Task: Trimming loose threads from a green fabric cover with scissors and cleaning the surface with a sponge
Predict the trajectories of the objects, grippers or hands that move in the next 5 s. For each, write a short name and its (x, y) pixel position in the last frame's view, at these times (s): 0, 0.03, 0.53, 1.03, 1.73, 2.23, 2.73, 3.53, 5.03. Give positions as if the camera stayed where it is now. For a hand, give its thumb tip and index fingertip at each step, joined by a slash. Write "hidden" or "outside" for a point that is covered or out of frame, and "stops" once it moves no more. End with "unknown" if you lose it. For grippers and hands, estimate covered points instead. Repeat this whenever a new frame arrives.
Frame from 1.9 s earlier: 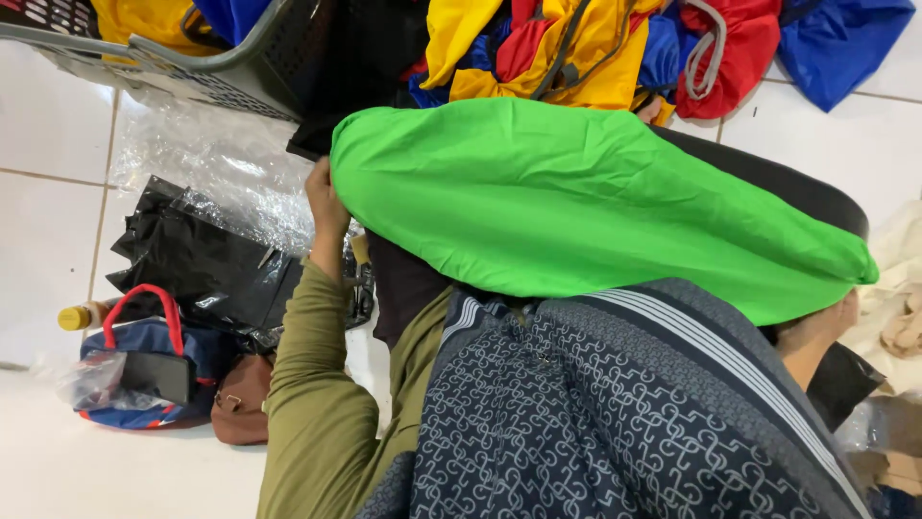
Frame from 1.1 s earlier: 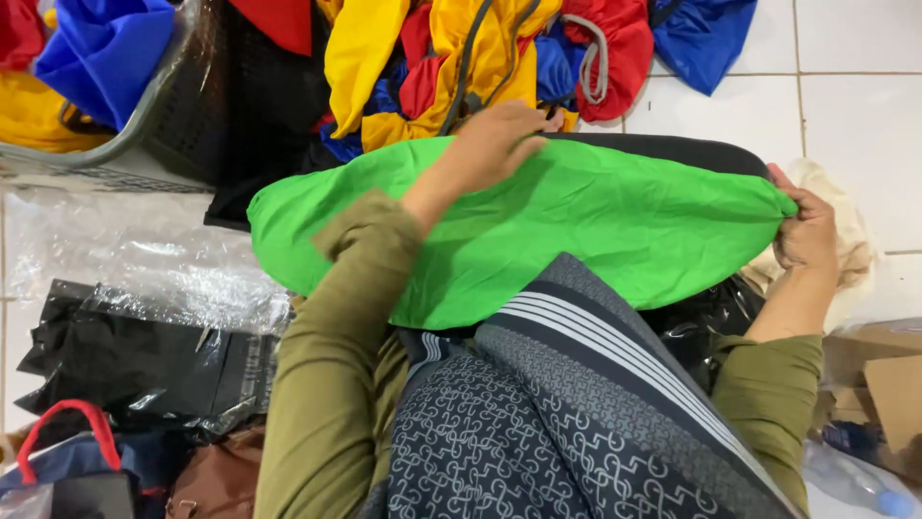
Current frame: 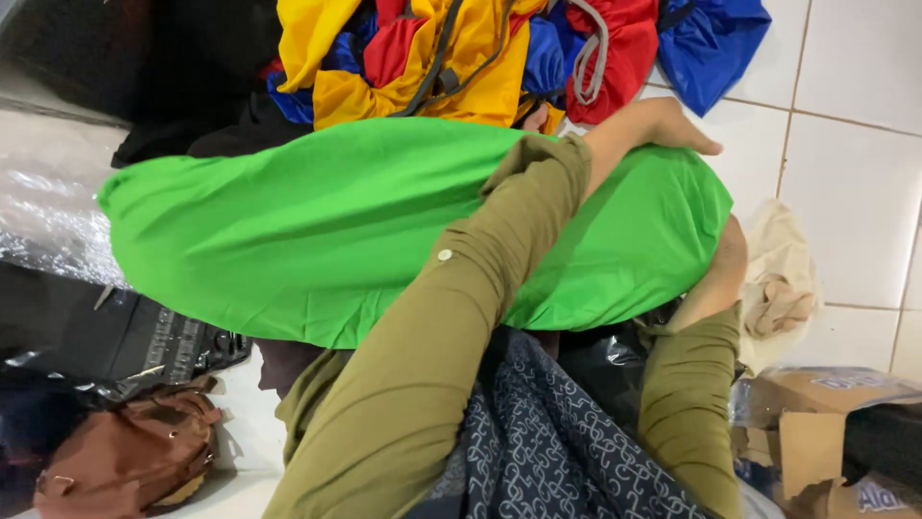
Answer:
green fabric seat cover: (411, 228) (405, 224) (438, 203) (415, 253) (459, 254) (457, 278) (477, 263) (482, 253) (482, 253)
yellow sponge: (209, 306) (209, 306) (209, 306) (209, 306) (213, 295) (321, 311) (674, 268) (634, 216) (403, 309)
left hand: (713, 155)/(664, 114) (719, 149)/(672, 115) (619, 129)/(594, 105) (171, 186)/(136, 159) (211, 314)/(203, 292) (307, 320)/(283, 306) (96, 199)/(145, 185) (182, 270)/(70, 248) (425, 354)/(394, 292)
right hand: (713, 190)/(715, 181) (715, 192)/(716, 184) (750, 284)/(741, 267) (537, 301)/(552, 252) (389, 323)/(349, 306) (360, 348)/(353, 278) (670, 255)/(684, 266) (620, 207)/(646, 204) (416, 303)/(429, 285)

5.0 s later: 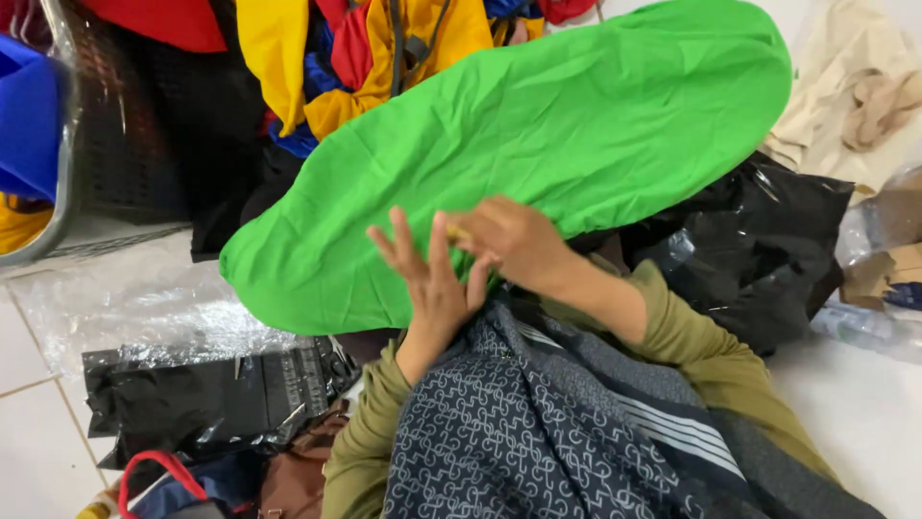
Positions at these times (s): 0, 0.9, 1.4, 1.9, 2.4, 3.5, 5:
green fabric seat cover: (511, 161) (513, 171) (525, 177) (515, 177) (510, 183) (503, 180) (514, 175)
yellow sponge: (457, 232) (763, 102) (660, 140) (605, 154) (505, 187) (661, 84) (522, 170)
left hand: (493, 264)/(442, 218) (537, 282)/(545, 262) (544, 287)/(546, 276) (531, 191)/(512, 133) (534, 227)/(521, 238) (528, 206)/(518, 187) (470, 247)/(427, 192)
right hand: (467, 225)/(471, 204) (750, 108)/(783, 98) (665, 127)/(675, 127) (606, 167)/(601, 141) (514, 175)/(512, 164) (656, 98)/(674, 91) (532, 165)/(530, 159)

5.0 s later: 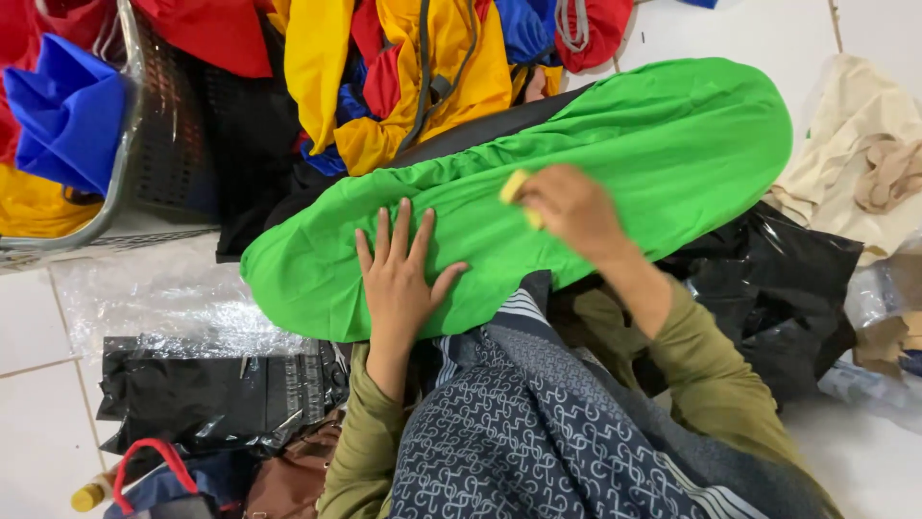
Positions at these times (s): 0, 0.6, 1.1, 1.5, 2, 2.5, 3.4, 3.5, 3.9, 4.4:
green fabric seat cover: (519, 202) (513, 201) (511, 212) (527, 194) (488, 219) (470, 226) (493, 204) (492, 211) (489, 210) (507, 206)
yellow sponge: (521, 196) (420, 238) (712, 91) (321, 246) (307, 265) (336, 242) (258, 273) (250, 276) (268, 307) (311, 266)
left hand: (468, 265)/(432, 210) (413, 235)/(395, 196) (271, 275)/(240, 256) (271, 271)/(258, 261) (307, 293)/(275, 289) (301, 305)/(306, 307) (407, 312)/(385, 295) stops
right hand: (534, 194)/(533, 188) (436, 236)/(438, 229) (708, 83)/(729, 86) (337, 244)/(337, 240) (322, 274)/(320, 262) (330, 235)/(337, 227) (239, 321)/(232, 316) (242, 272)/(232, 262) (276, 298)/(257, 287) (327, 263)/(311, 250)

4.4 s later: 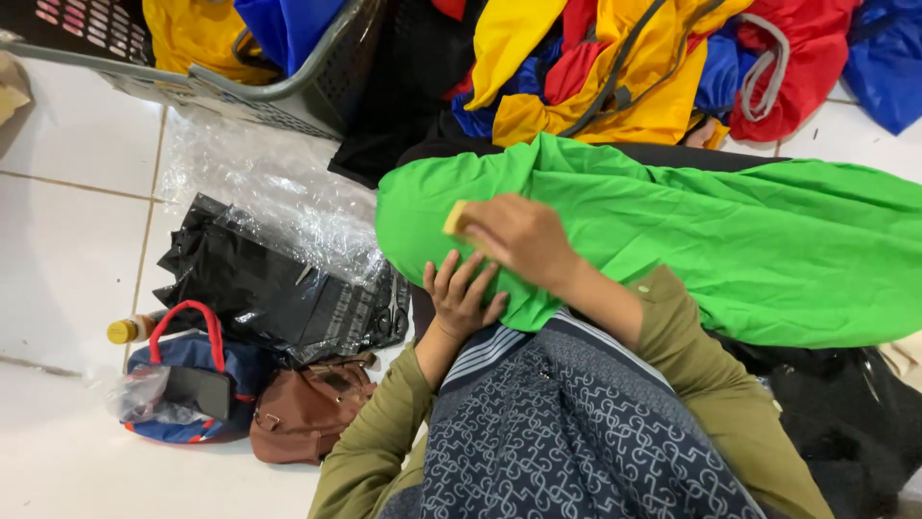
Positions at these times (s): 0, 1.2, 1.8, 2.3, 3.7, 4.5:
green fabric seat cover: (655, 242) (668, 256) (675, 258) (639, 242) (673, 254) (695, 251)
yellow sponge: (457, 218) (674, 196) (698, 193) (912, 233) (705, 283) outside
left hand: (504, 294)/(493, 267) (550, 293)/(554, 283) (571, 289)/(551, 297) (723, 286)/(754, 240) (689, 313)/(695, 261) (698, 302)/(697, 280)
right hand: (471, 222)/(465, 203) (680, 198)/(695, 178) (715, 197)/(727, 179) (921, 227)/outside (722, 295)/(742, 279) outside

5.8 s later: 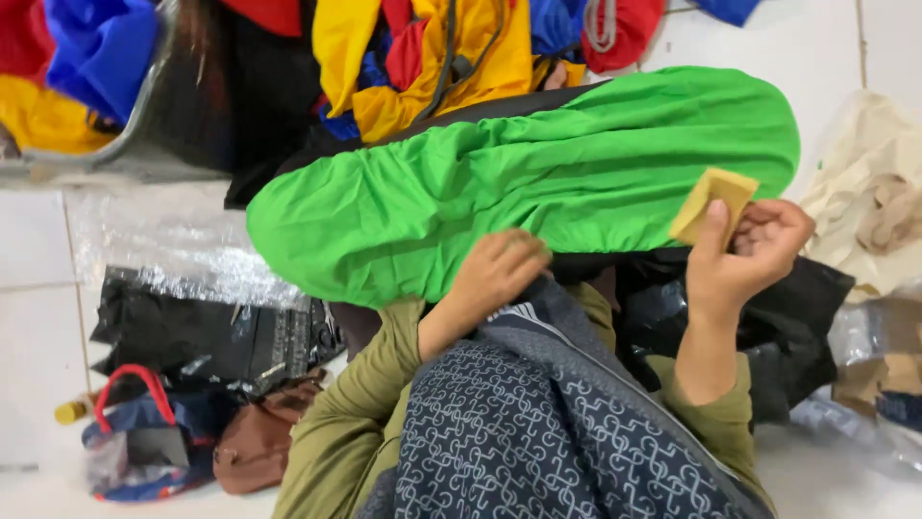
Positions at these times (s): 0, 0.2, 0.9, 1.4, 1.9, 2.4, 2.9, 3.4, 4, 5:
yellow sponge: (713, 206) (509, 244) (366, 266) (433, 227) (371, 226) (199, 256) (251, 233) (265, 224) (281, 212) (257, 232)
left hand: (539, 263)/(548, 255) (508, 291)/(512, 276) (370, 269)/(363, 287) (456, 228)/(453, 214) (400, 237)/(392, 226) (228, 241)/(202, 242) (266, 231)/(264, 227) (483, 234)/(484, 217) (307, 225)/(292, 216) (268, 232)/(263, 225)
right hand: (715, 204)/(746, 211) (525, 243)/(555, 252) (543, 225)/(555, 231) (545, 225)/(556, 231) (546, 226)/(558, 231) (544, 225)/(556, 230) (547, 226)/(559, 233) (545, 224)/(557, 230) (548, 225)/(558, 231) (503, 203)/(519, 185)

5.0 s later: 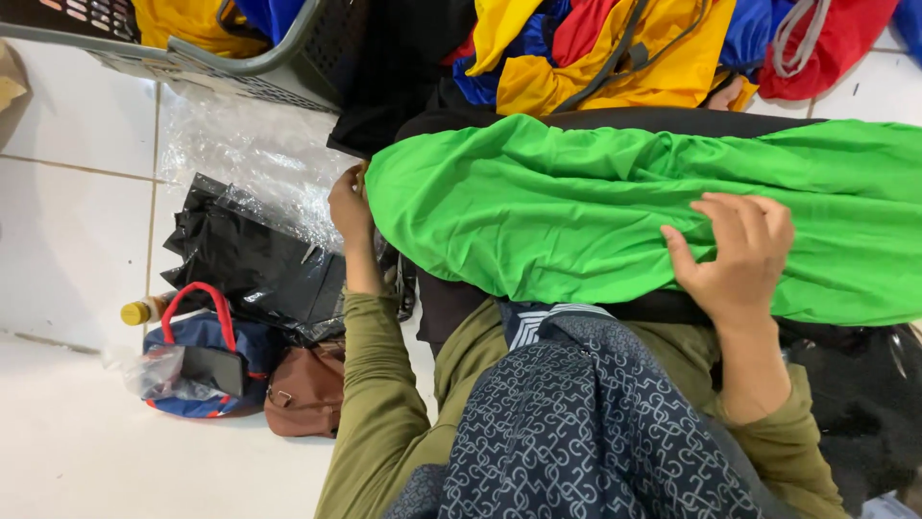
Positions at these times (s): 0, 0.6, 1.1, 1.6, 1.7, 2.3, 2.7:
green fabric seat cover: (648, 213) (665, 214) (670, 214) (750, 231) (738, 224) (802, 230) (897, 319)
yellow sponge: (360, 176) (363, 220) (380, 229) (404, 241) stops
left hand: (366, 177)/(359, 168) (367, 202)/(387, 182) (369, 212)/(377, 225) (494, 219)/(468, 218) (513, 229)/(505, 195) (663, 272)/(651, 272) (635, 296)/(640, 291)
right hand: (668, 224)/(696, 209) (701, 238)/(704, 238) (629, 288)/(642, 269) (675, 303)/(703, 283) (784, 277)/(801, 261) outside outside

